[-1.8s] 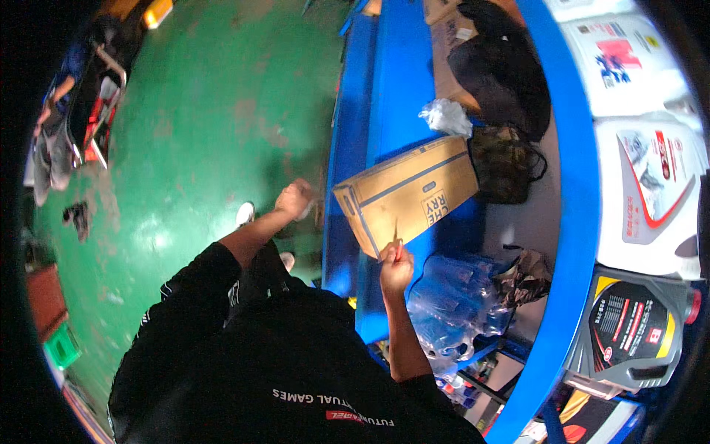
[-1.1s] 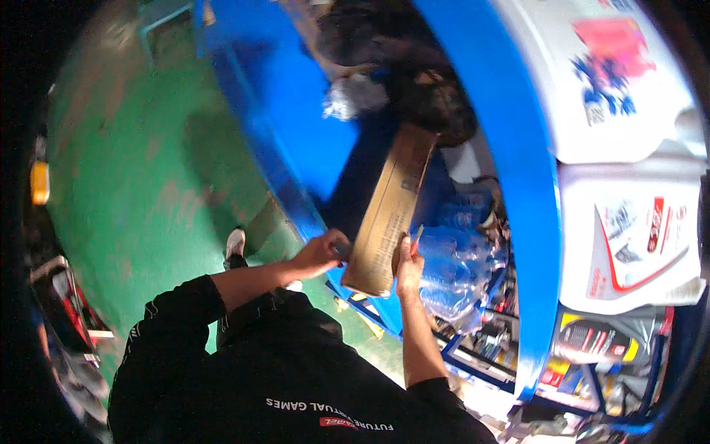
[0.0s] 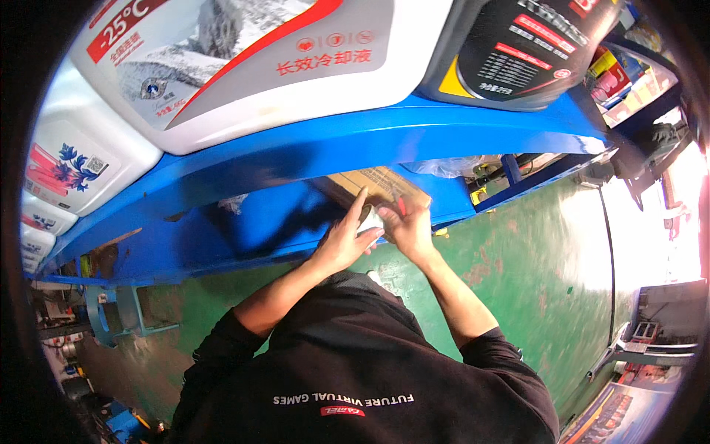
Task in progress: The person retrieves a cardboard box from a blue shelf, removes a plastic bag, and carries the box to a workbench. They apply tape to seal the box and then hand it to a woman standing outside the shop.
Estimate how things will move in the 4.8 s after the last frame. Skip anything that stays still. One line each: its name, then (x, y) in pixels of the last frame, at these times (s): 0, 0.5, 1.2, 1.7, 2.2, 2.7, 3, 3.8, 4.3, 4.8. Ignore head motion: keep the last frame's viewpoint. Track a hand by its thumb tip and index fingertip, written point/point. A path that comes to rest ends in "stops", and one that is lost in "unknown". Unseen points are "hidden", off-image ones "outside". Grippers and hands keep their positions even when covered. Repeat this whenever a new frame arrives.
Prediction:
brown cardboard box: (366, 189) (381, 194) (370, 196) (369, 195) (377, 199) (381, 188) (375, 199) (312, 218) (315, 223) (318, 218)
roll of clear tape: (369, 223) (361, 237) (364, 235) (369, 239) (367, 238) (320, 222) (309, 186) (253, 261) (241, 243) (260, 237)
red utility knife: (401, 204) (422, 162) (401, 178) (393, 208) (410, 213) (364, 181) (334, 196) (274, 228) (290, 170) (364, 221)
left hand: (373, 230)/(370, 203) (377, 209)/(377, 216) (376, 223)/(375, 222) (375, 216)/(378, 223) (376, 217)/(379, 224) (334, 200)/(335, 204) (320, 175)/(318, 174) (264, 254)/(267, 248) (251, 223)/(250, 231) (267, 221)/(260, 225)
right hand: (384, 206)/(393, 207) (408, 163)/(411, 170) (396, 180)/(414, 190) (397, 220)/(404, 219) (412, 226)/(417, 226) (346, 193)/(351, 197) (331, 158)/(334, 151) (271, 237)/(276, 234) (284, 183)/(293, 184) (294, 185)/(297, 171)

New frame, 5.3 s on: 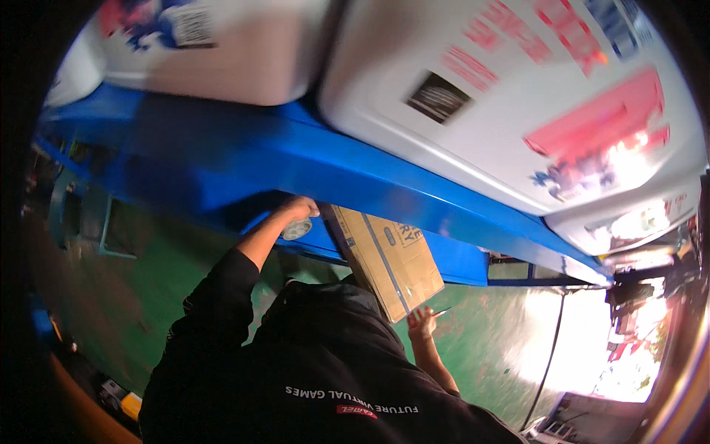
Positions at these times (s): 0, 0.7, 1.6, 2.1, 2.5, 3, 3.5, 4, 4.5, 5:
brown cardboard box: (386, 253) (392, 252) (434, 222) (435, 210) (432, 220) (431, 226) (434, 220) (444, 238) (443, 236) (395, 226)
roll of clear tape: (296, 228) (313, 210) (399, 181) (400, 178) (394, 188) (392, 188) (383, 195) (369, 194) (356, 192) (314, 196)
red utility knife: (437, 314) hidden hidden hidden hidden hidden (485, 220) (494, 252) (470, 274) (461, 245)
left hand: (319, 214)/(313, 211) (334, 185)/(333, 186) (408, 163)/(403, 163) (402, 160)/(397, 162) (415, 153)/(411, 155) (418, 153)/(414, 157) (400, 163)/(395, 168) (369, 155)/(365, 160) (360, 153)/(356, 160) (330, 168)/(327, 178)
right hand: (427, 305)/(422, 303) (418, 302)/(411, 297) (426, 156)/(426, 146) (408, 140)/(409, 134) (406, 143)/(409, 139) (415, 175)/(417, 171) (476, 229)/(485, 228) (485, 253)/(481, 254) (469, 269)/(463, 266) (444, 244)/(451, 245)

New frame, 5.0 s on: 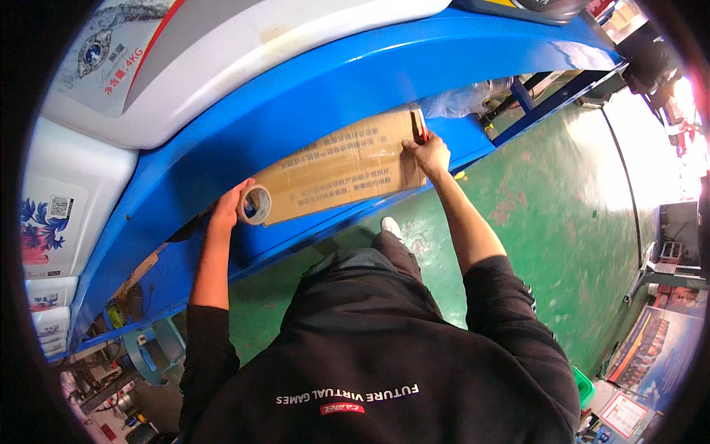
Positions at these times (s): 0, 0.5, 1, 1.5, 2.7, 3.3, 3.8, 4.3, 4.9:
brown cardboard box: (335, 169) (335, 184) (362, 165) (362, 165) (375, 165) (354, 165) (336, 167) (331, 171) (338, 176)
roll of clear tape: (254, 204) (244, 213) (334, 218) (349, 200) (372, 174) (358, 181) (358, 182) (355, 177) (339, 174)
red utility knife: (424, 131) (416, 139) (369, 193) (377, 194) (425, 159) (405, 171) (401, 155) (397, 162) (406, 184)
left hand: (246, 174)/(252, 182) (248, 185)/(251, 188) (346, 203)/(347, 199) (348, 218)/(358, 173) (388, 171)/(374, 164) (378, 174)/(365, 168) (381, 169)/(372, 174) (381, 168)/(371, 176) (364, 160)/(359, 166)
right hand: (404, 143)/(417, 137) (406, 150)/(416, 150) (351, 192)/(357, 198) (367, 197)/(371, 196) (415, 163)/(412, 165) (404, 169)/(407, 174) (388, 161)/(399, 166) (405, 170)/(408, 176) (397, 185)/(404, 190)

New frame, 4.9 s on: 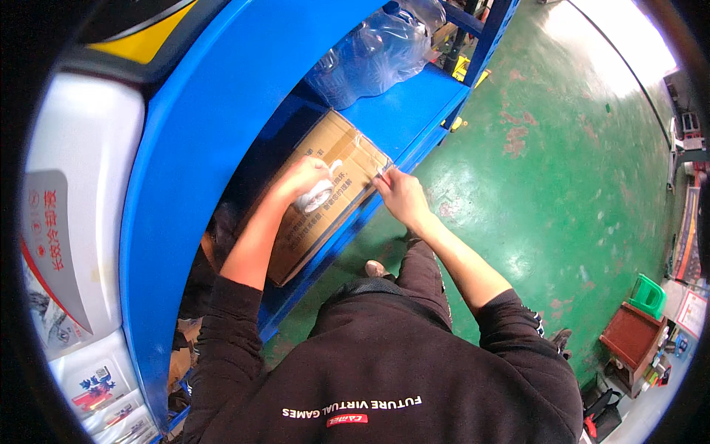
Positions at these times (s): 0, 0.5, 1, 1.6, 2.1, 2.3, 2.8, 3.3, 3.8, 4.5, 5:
brown cardboard box: (316, 198) (318, 194) (317, 191) (320, 197) (320, 196) (320, 197) (308, 200) (307, 203) (307, 203) (287, 235) (265, 274)
roll of clear tape: (316, 195) (306, 153) (306, 160) (307, 157) (306, 156) (302, 160) (264, 231) (280, 296) (290, 289) (255, 265) hidden
red utility knife: (384, 175) (363, 101) (357, 117) (335, 121) (334, 118) (333, 117) (331, 114) (277, 266) (289, 256) hidden hidden
left hand: (333, 170)/(332, 178) (329, 130)/(320, 143) (323, 139)/(314, 148) (320, 137)/(317, 148) (314, 137)/(315, 147) (308, 143)/(307, 152) (264, 207)/(269, 212) (275, 283)/(280, 279) (295, 278)/(285, 259) (259, 256)/(258, 251) (261, 245)/(262, 242)
right hand: (375, 181)/(385, 182) (348, 108)/(354, 114) (342, 123)/(357, 124) (340, 138)/(345, 137) (334, 150)/(333, 149) (339, 155)/(340, 156) (318, 131)/(333, 117) (276, 279)/(281, 274) (289, 267)/(291, 261) (265, 218)/(267, 216) (273, 209)/(275, 203)

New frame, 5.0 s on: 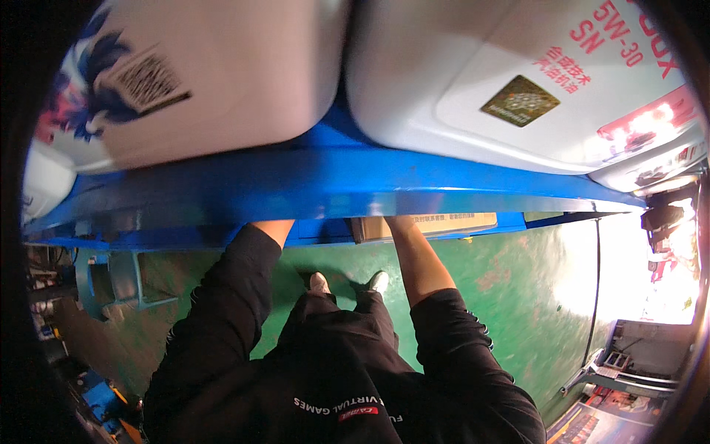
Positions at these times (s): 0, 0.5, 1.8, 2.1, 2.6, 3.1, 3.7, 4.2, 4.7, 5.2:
roll of clear tape: hidden hidden (327, 193) (325, 192) (325, 227) (309, 232) (308, 231) (315, 229) stops
red utility knife: hidden hidden (350, 191) (353, 204) (357, 229) (399, 227) (409, 227) (360, 206) (348, 235) (351, 229)
left hand: (345, 183)/(338, 180) (330, 179)/(326, 177) (341, 177)/(342, 180) (342, 176)/(342, 178) (338, 215)/(341, 217) (327, 224)/(333, 220) (324, 221)/(321, 218) (334, 225)/(342, 217) (342, 222)/(346, 221) (347, 216)/(344, 222)
right hand: (381, 172)/(383, 170) (351, 179)/(356, 176) (341, 202)/(347, 203) (338, 202)/(341, 204) (342, 221)/(348, 226) (383, 226)/(387, 229) (392, 225)/(402, 230) (357, 216)/(368, 221) (348, 244)/(353, 247) (348, 233)/(343, 243)

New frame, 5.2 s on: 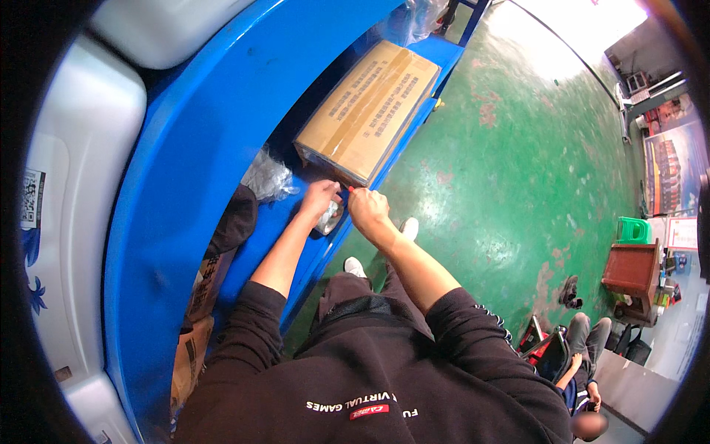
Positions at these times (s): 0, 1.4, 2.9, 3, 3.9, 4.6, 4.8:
brown cardboard box: (367, 113) (396, 82) outside outside (556, 13) (552, 3) (546, 1)
roll of clear tape: (330, 216) (297, 233) (297, 233) (297, 233) (297, 233) (297, 233) hidden
red utility knife: (349, 189) (431, 66) hidden hidden (523, 25) stops
left hand: (337, 184)/(341, 191) (334, 177)/(303, 181) (459, 41)/(391, 17) (466, 39)/(401, 15) outside outside outside
right hand: (350, 193)/(357, 204) (427, 71)/(428, 66) (450, 54)/(445, 65) (459, 46)/(452, 58) (504, 24)/(494, 13) (500, 24)/(491, 10) (498, 22)/(489, 8)

